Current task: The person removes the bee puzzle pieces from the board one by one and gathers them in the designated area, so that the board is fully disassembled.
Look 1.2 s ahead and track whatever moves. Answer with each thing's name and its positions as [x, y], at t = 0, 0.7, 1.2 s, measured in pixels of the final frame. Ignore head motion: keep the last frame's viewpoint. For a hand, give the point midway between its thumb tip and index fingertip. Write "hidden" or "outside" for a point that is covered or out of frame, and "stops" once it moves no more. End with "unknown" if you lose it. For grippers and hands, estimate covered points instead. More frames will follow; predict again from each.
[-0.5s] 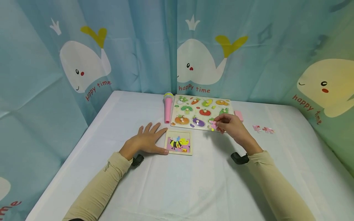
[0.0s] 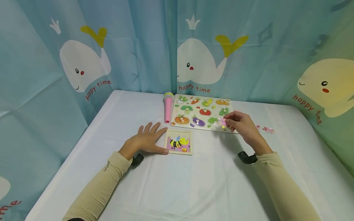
pink puzzle piece with yellow tab: [223, 123] [239, 118] [250, 121]
right hand: [232, 119] [249, 114] [258, 116]

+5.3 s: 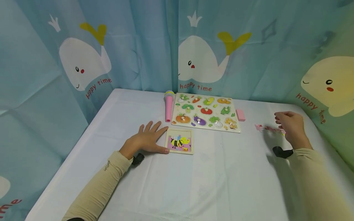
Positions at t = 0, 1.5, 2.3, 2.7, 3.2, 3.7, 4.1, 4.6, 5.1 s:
right hand: [280, 113] [217, 107] [185, 125] [182, 133] [181, 137] stops

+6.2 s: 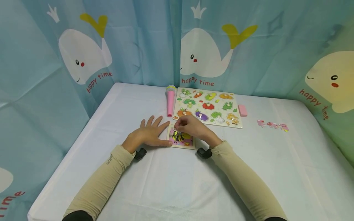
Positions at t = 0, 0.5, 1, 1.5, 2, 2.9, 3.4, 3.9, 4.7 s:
pink puzzle piece with striped bee tail: [175, 132] [180, 130] [192, 126] [205, 123] [223, 117] [242, 117] [253, 120] [263, 122] [264, 129]
right hand: [183, 128] [189, 126] [201, 123] [214, 120] [231, 114] [251, 114] [262, 116] [273, 118] [275, 126]

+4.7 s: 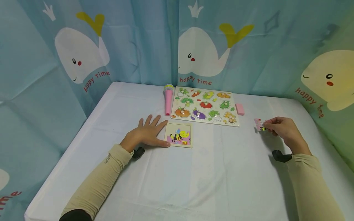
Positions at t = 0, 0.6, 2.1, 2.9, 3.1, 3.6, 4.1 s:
right hand: [271, 124] [273, 126] [258, 118] [227, 115] [219, 116] [202, 119] [191, 125]

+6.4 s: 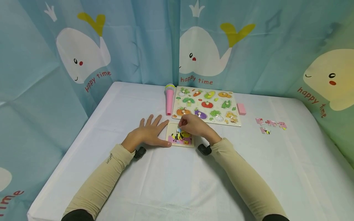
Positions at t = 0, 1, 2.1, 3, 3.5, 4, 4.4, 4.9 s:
puzzle piece with blue bee wings: [180, 133] [180, 134] [182, 130] [198, 128] [210, 126] [221, 125] [227, 124] [236, 125]
right hand: [187, 128] [187, 128] [190, 125] [205, 123] [216, 120] [227, 119] [233, 119] [243, 120]

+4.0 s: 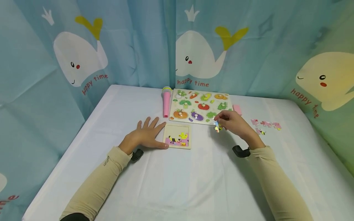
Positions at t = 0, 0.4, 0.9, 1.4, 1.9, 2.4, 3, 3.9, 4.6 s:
puzzle piece with blue bee wings: [217, 126] [223, 125] [232, 126] [240, 126] [251, 124] [260, 126] [269, 128] [269, 130] [269, 131]
right hand: [223, 120] [229, 120] [238, 121] [247, 120] [259, 119] [268, 120] [278, 123] stops

